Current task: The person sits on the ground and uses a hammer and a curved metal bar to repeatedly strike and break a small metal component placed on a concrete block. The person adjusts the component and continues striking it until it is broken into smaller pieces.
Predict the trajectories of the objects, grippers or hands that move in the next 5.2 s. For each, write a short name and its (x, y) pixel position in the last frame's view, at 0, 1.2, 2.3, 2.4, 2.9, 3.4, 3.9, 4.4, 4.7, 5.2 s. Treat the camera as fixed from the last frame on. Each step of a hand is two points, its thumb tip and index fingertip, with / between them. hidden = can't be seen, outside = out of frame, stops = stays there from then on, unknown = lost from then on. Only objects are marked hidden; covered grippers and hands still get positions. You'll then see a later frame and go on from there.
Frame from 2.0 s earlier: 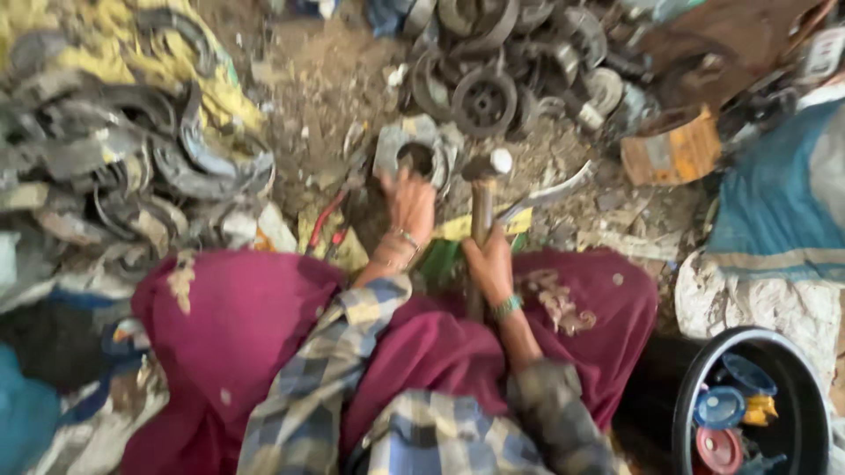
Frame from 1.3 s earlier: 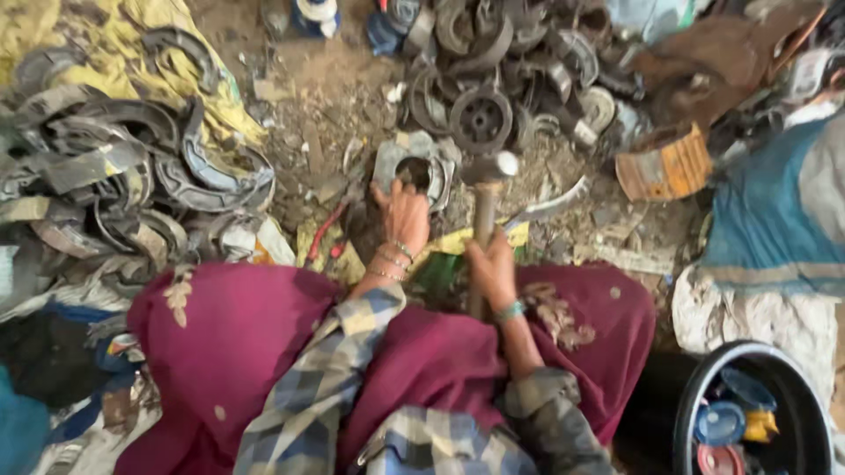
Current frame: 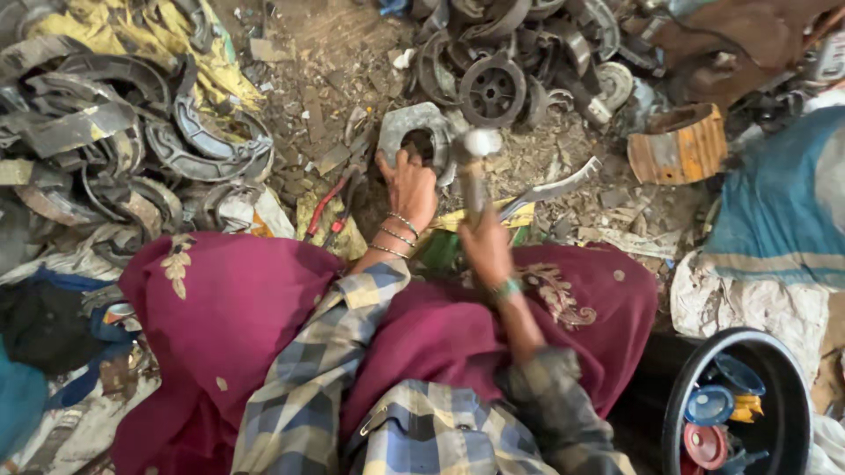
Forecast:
hammer with wooden handle: (474, 191) (747, 242) (577, 198) (727, 204) (509, 211) (578, 212) (746, 257) (526, 210) (739, 261) (505, 206)
curved metal brake shoe: (445, 149) (440, 150) (441, 146) (438, 145) (424, 135) (437, 146) (437, 143) stops
left hand: (427, 183)/(429, 178) (439, 192)/(427, 173) (429, 182)/(425, 165) (424, 176)/(424, 161) (419, 175)/(419, 170) (430, 184)/(427, 168) (422, 171)/(420, 163) (421, 171)/(418, 167) (427, 180)/(425, 165) (438, 176)/(428, 166)
right hand: (478, 213)/(506, 195) (637, 227)/(678, 207) (545, 234)/(550, 225) (624, 246)/(651, 225) (494, 236)/(505, 225) (515, 235)/(537, 219) (673, 255)/(713, 230) (509, 237)/(526, 222) (651, 245)/(715, 223) (491, 234)/(507, 215)

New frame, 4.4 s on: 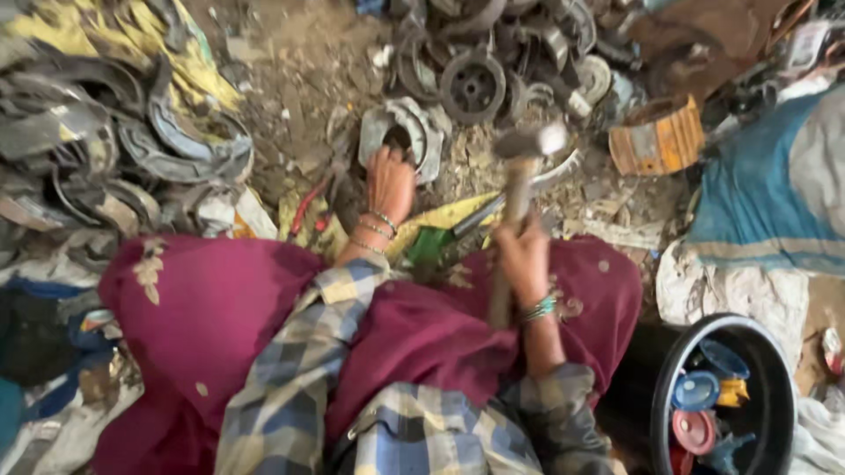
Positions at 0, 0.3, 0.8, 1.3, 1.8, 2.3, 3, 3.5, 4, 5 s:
hammer with wooden handle: (516, 202) (724, 240) (496, 198) (480, 210) (478, 210) (476, 213) (479, 213) (480, 211) (479, 212) (541, 189)
curved metal brake shoe: (417, 129) (421, 132) (422, 133) (407, 124) (420, 136) (419, 138) (402, 145) (406, 145) (413, 149) (417, 150)
left hand: (411, 166)/(409, 162) (418, 175)/(415, 159) (428, 170)/(418, 160) (421, 164)/(408, 146) (426, 186)/(413, 121) (426, 184)/(404, 112) (374, 143)/(375, 120) (394, 148)/(389, 116) (417, 154)/(393, 108) (418, 155)/(398, 109)
right hand: (501, 229)/(517, 214) (640, 228)/(700, 204) (483, 226)/(499, 207) (469, 223)/(479, 213) (467, 222)/(471, 217) (465, 222)/(470, 219) (465, 220)/(470, 219) (467, 221)/(471, 218) (468, 223)/(472, 218) (502, 229)/(531, 208)

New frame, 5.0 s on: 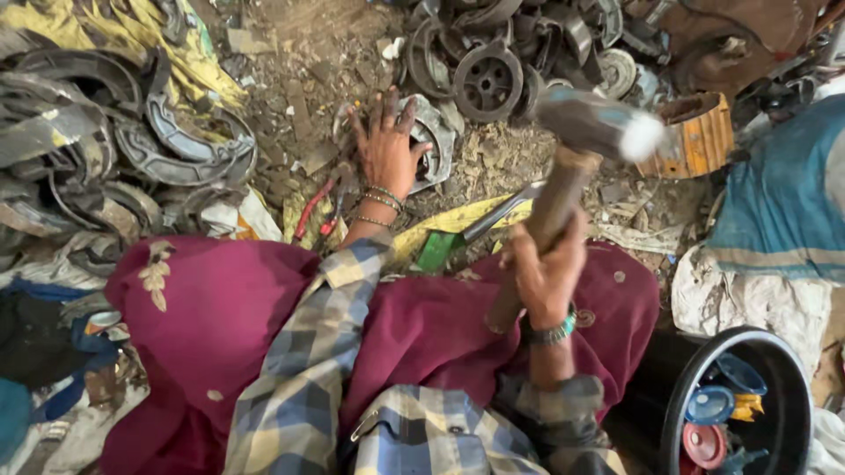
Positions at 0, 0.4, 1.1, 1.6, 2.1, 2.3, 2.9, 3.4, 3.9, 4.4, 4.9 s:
hammer with wooden handle: (561, 191) (482, 201) (495, 205) (484, 203) (485, 203) (484, 204) (492, 201) (472, 181) (741, 219) (615, 193) (487, 202)
curved metal brake shoe: (430, 142) (429, 149) (426, 150) (420, 125) (441, 148) (436, 143) (434, 137) (439, 141) (441, 143) (440, 137) (440, 135)
left hand: (431, 148)/(412, 99) (432, 148)/(414, 98) (414, 140)/(398, 123) (425, 145)/(412, 112) (432, 188)/(430, 153) (431, 184)/(425, 156) (421, 180)/(417, 165) (425, 177)/(423, 171) (427, 183)/(427, 175) (431, 180)/(427, 162) (429, 172)/(427, 159)
right hand: (518, 232)/(550, 211) (468, 222)/(491, 201) (481, 220)/(488, 211) (471, 217)/(483, 201) (470, 217)/(482, 206) (469, 217)/(482, 205) (476, 219)/(497, 197) (467, 207)/(491, 189) (581, 216)/(622, 203) (566, 226)/(583, 212) (469, 229)/(485, 216)

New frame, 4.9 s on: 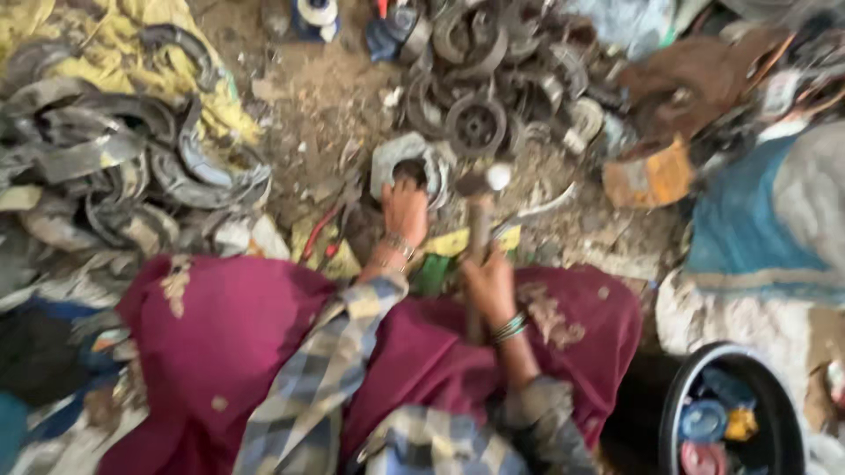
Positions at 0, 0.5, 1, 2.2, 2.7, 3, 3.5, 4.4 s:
hammer with wooden handle: (479, 231) (527, 231) (733, 263) (530, 225) (467, 237) (605, 227) (480, 235) (524, 225)
left hand: (424, 208)/(422, 195) (430, 214)/(423, 192) (428, 212)/(424, 193) (424, 203)/(423, 193) (423, 198)/(424, 190) (421, 204)/(422, 188) (411, 194)/(409, 189) (422, 202)/(423, 182)
right hand: (463, 255)/(477, 243) (491, 238)/(512, 221) (642, 240)/(685, 224) (508, 257)/(520, 250) (459, 255)/(479, 238) (560, 243)/(589, 223) (469, 261)/(481, 249) (506, 255)/(525, 238)

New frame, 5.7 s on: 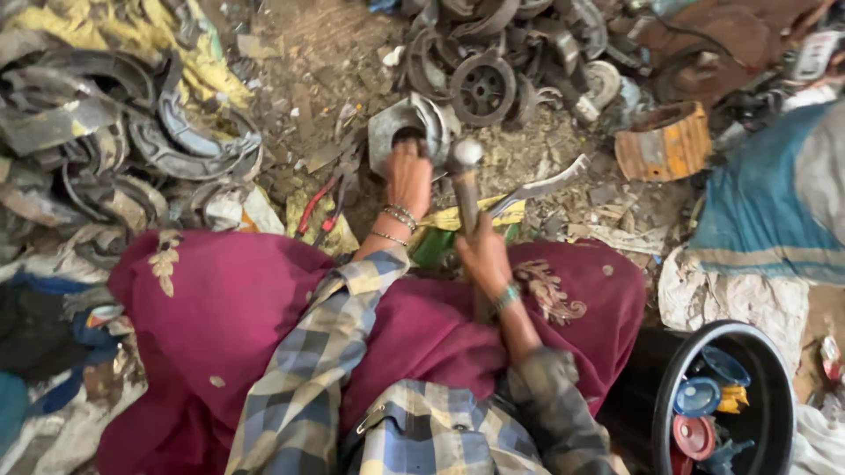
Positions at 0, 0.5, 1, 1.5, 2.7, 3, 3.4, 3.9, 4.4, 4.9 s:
hammer with wooden handle: (467, 205) (565, 199) (494, 210) (532, 233) (548, 232) stops
curved metal bar: (526, 191) (526, 191) (526, 191) (526, 191) (526, 191) (524, 191) (522, 189) (535, 194) (568, 156) (446, 144)
curved metal brake shoe: (434, 125) (427, 129) (424, 131) (413, 124) (419, 123) (419, 123) (418, 126) (411, 122) (405, 134) (401, 135)
left hand: (424, 156)/(422, 149) (421, 168)/(422, 163) (415, 168)/(417, 142) (411, 175)/(414, 139) (431, 208)/(441, 190) (441, 201)/(455, 178) (421, 166)/(410, 119) (370, 123)/(386, 120) (398, 129)/(384, 126) (404, 145)/(392, 119)
right hand: (473, 230)/(490, 215) (518, 220)/(552, 206) (481, 225)/(485, 219) (524, 204)/(525, 200) (446, 226)/(454, 226) (459, 205)/(467, 197) (467, 195)/(499, 189) (503, 185)/(496, 191) (484, 192)/(488, 193) (443, 209)/(455, 197)

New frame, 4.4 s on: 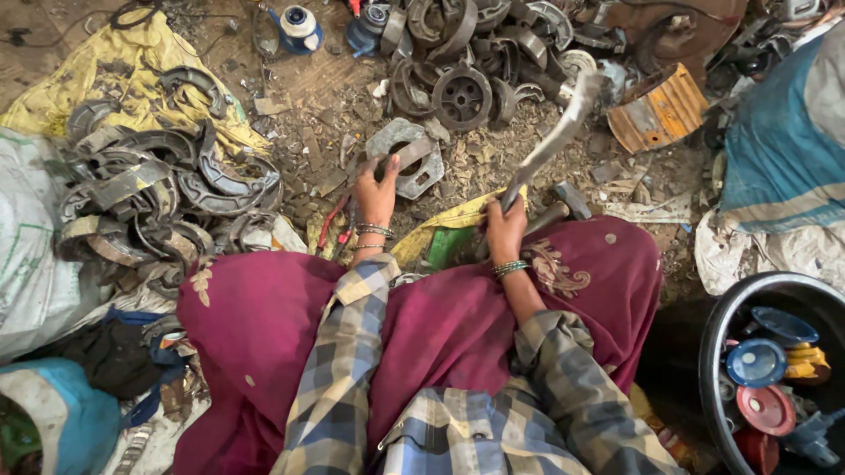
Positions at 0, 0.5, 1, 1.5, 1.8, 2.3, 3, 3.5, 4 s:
curved metal bar: (554, 140) (440, 153) (430, 152) (437, 156) (613, 88) (532, 113) (689, 90) (574, 87) (484, 106)
curved metal brake shoe: (407, 154) (404, 157) (404, 157) (409, 160) (414, 163) (419, 159) stops
left hand: (400, 151)/(390, 153) (410, 165)/(396, 145) (405, 168)/(396, 145) (410, 171)/(408, 149) (417, 173)/(413, 148) (421, 165)/(417, 158) (419, 167)/(417, 156) (420, 164)/(417, 164) (422, 162)/(422, 165)
right hand: (491, 193)/(495, 194) (456, 216)/(466, 204) (452, 228)/(459, 201) (454, 225)/(463, 204) (508, 190)/(521, 174) (508, 194)/(518, 179) (571, 162)/(587, 153) (525, 183)/(538, 176) (489, 207)/(502, 195)

